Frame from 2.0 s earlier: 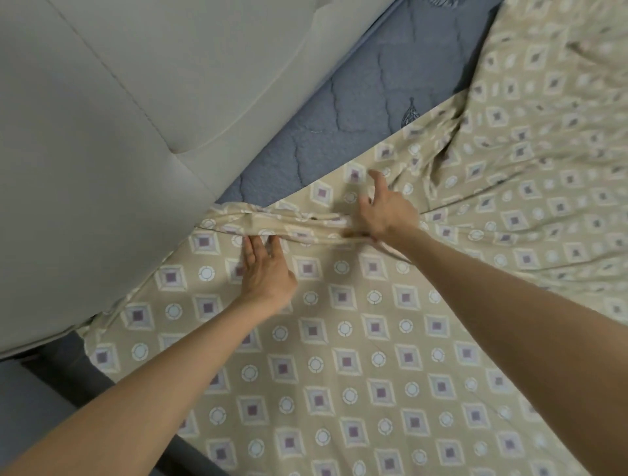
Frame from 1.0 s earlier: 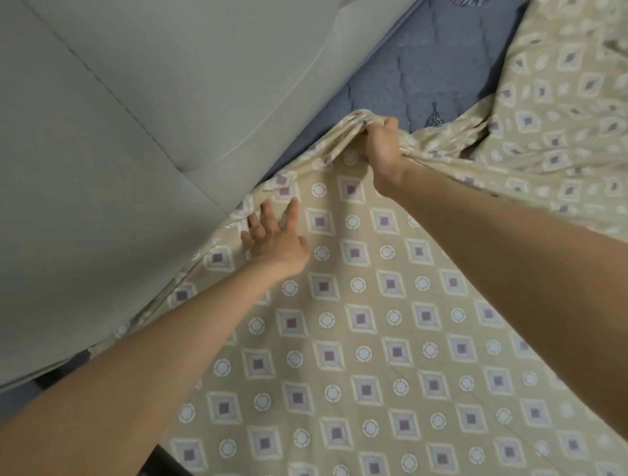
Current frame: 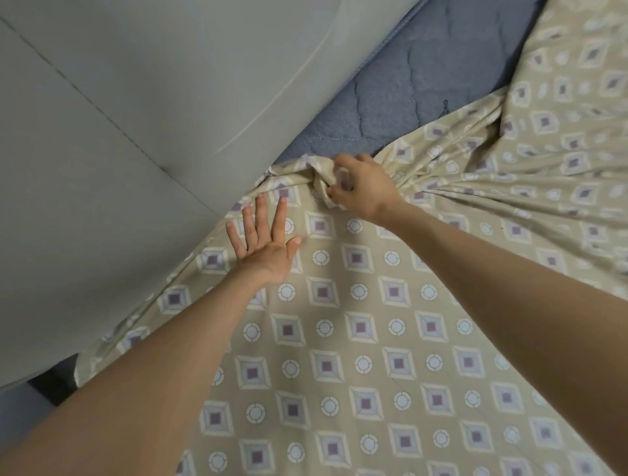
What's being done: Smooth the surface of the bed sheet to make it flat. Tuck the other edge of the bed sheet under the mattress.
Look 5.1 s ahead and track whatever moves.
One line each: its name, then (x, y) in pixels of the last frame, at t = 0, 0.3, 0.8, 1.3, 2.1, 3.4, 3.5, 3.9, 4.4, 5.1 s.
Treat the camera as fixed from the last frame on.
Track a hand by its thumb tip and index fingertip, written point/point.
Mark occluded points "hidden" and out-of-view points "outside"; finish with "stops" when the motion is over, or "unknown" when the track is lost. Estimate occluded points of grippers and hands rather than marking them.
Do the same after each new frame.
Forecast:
beige diamond-patterned bed sheet: (383, 304) (383, 304) (377, 299) (364, 286) (351, 286) (302, 402) (305, 405) hidden hidden hidden
left hand: (296, 232)/(279, 196) (293, 232)/(279, 196) (284, 194)/(268, 182) (288, 172)/(262, 157) (250, 203)/(241, 203) (133, 360)/(96, 332) (129, 363)/(94, 330) (106, 420)/(106, 373) unknown
right hand: (331, 189)/(329, 167) (366, 128)/(366, 127) (353, 125)/(358, 95) (317, 161)/(313, 128) (299, 154)/(301, 125) (176, 311)/(141, 275) (177, 311)/(137, 279) (211, 334)/(192, 307) unknown

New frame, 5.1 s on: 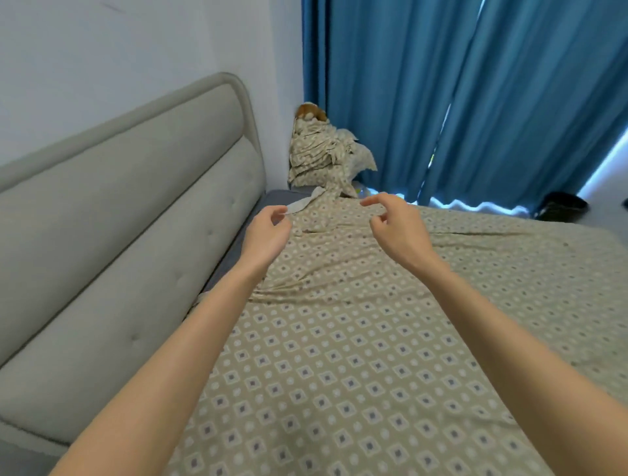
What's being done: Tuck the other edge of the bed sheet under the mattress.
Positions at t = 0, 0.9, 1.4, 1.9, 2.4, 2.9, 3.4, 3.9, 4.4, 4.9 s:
left hand: (286, 218)/(286, 205) outside outside outside unknown
right hand: (377, 217)/(362, 203) outside outside unknown

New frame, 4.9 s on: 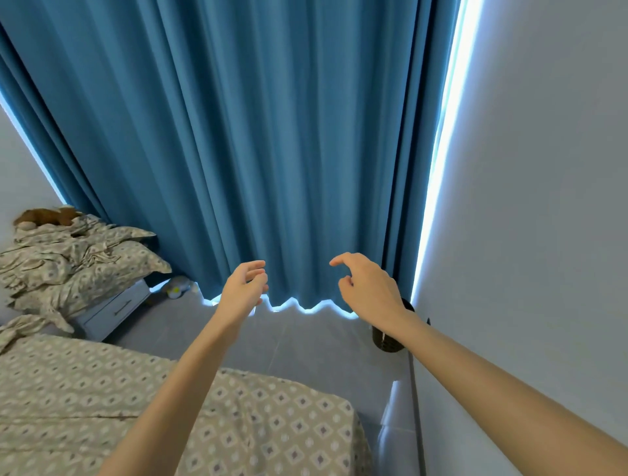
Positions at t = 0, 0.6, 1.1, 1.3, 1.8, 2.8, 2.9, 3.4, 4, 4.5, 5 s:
beige diamond-patterned bed sheet: (137, 402) (137, 402) (137, 402) (137, 402) (137, 402) (137, 402) (137, 402) (137, 402) (231, 428) (228, 420) (232, 416)
left hand: (260, 273)/(264, 260) (277, 199)/(279, 195) (239, 208)/(236, 207) (223, 222)/(216, 223) (177, 289)/(167, 299) (289, 317)/(294, 330) (303, 320)/(309, 333) (328, 360)/(331, 381) (335, 397)/(332, 406) (339, 390)/(335, 390) (337, 382)/(337, 387)
right hand: (352, 277)/(333, 261) (333, 191)/(322, 186) (278, 189)/(266, 189) (254, 194)/(242, 195) (185, 246)/(177, 253) (229, 307)/(235, 317) (243, 311)/(249, 321) (286, 348)/(288, 360) (282, 382)/(286, 394) (284, 372)/(289, 386) (279, 372)/(285, 383)

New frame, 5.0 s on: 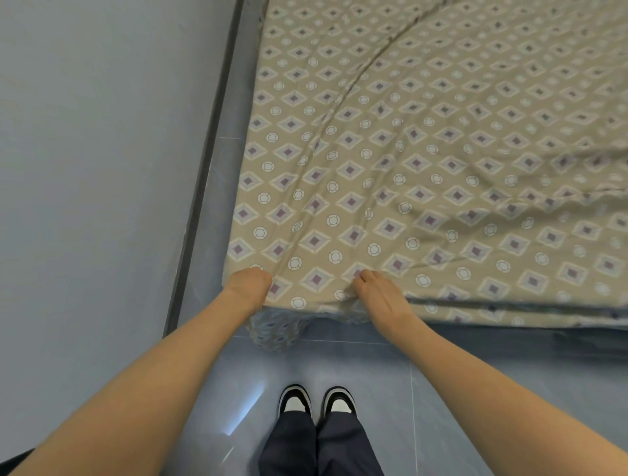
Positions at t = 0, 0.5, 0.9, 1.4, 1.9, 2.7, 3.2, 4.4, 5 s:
beige diamond-patterned bed sheet: (427, 162) (428, 165) (424, 179) (474, 129) (548, 87) (548, 87) (548, 87) outside outside
left hand: (252, 297)/(255, 293) (263, 341)/(263, 338) (258, 337)/(262, 335) (281, 279)/(283, 270) outside/(551, 19) unknown
right hand: (377, 297)/(358, 282) (377, 320)/(366, 313) (371, 325)/(361, 317) (397, 316)/(375, 305) outside unknown

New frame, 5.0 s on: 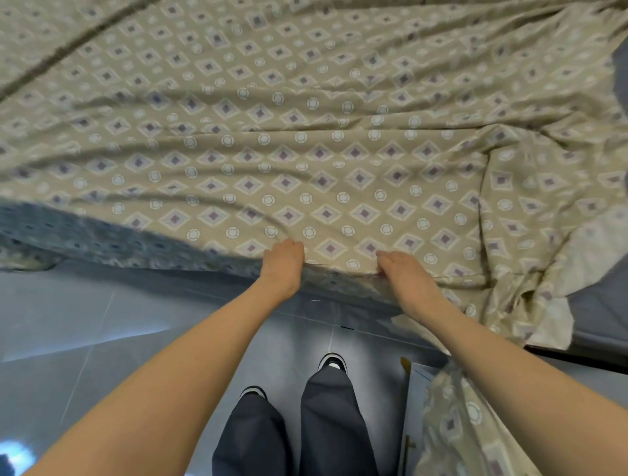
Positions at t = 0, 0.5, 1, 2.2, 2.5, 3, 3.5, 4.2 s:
beige diamond-patterned bed sheet: (294, 133) (270, 139) (241, 153) (292, 131) (367, 51) (431, 106) (434, 146) (479, 149)
left hand: (283, 264)/(295, 254) (289, 309)/(275, 310) (252, 354)/(250, 344) (322, 333)/(329, 311) (423, 275)/(426, 258) (482, 243)/(482, 247) (493, 246)/(491, 250) (535, 249)/(528, 253)
right hand: (390, 279)/(381, 273) (348, 363)/(368, 303) (405, 366)/(393, 352) (447, 369)/(436, 358) (554, 373)/(537, 360) (487, 355)/(469, 347) (523, 345)/(534, 348) (583, 406)/(590, 410)

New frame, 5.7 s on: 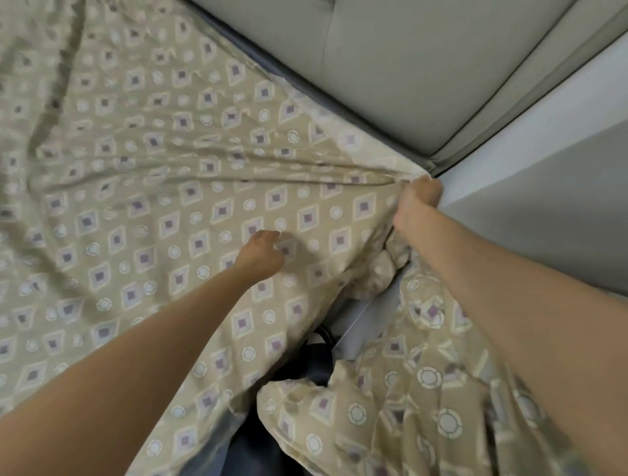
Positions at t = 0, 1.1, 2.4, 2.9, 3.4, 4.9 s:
beige diamond-patterned bed sheet: (167, 216) (181, 186) (266, 193) (272, 192) (268, 197) (16, 230)
left hand: (277, 250)/(277, 229) (259, 207)/(268, 182) (315, 110)/(310, 100) unknown
right hand: (424, 180)/(416, 186) (379, 130)/(378, 142) (412, 166)/(410, 165) (419, 167)/(416, 171) (416, 181)/(415, 184) (291, 213)/(286, 198)

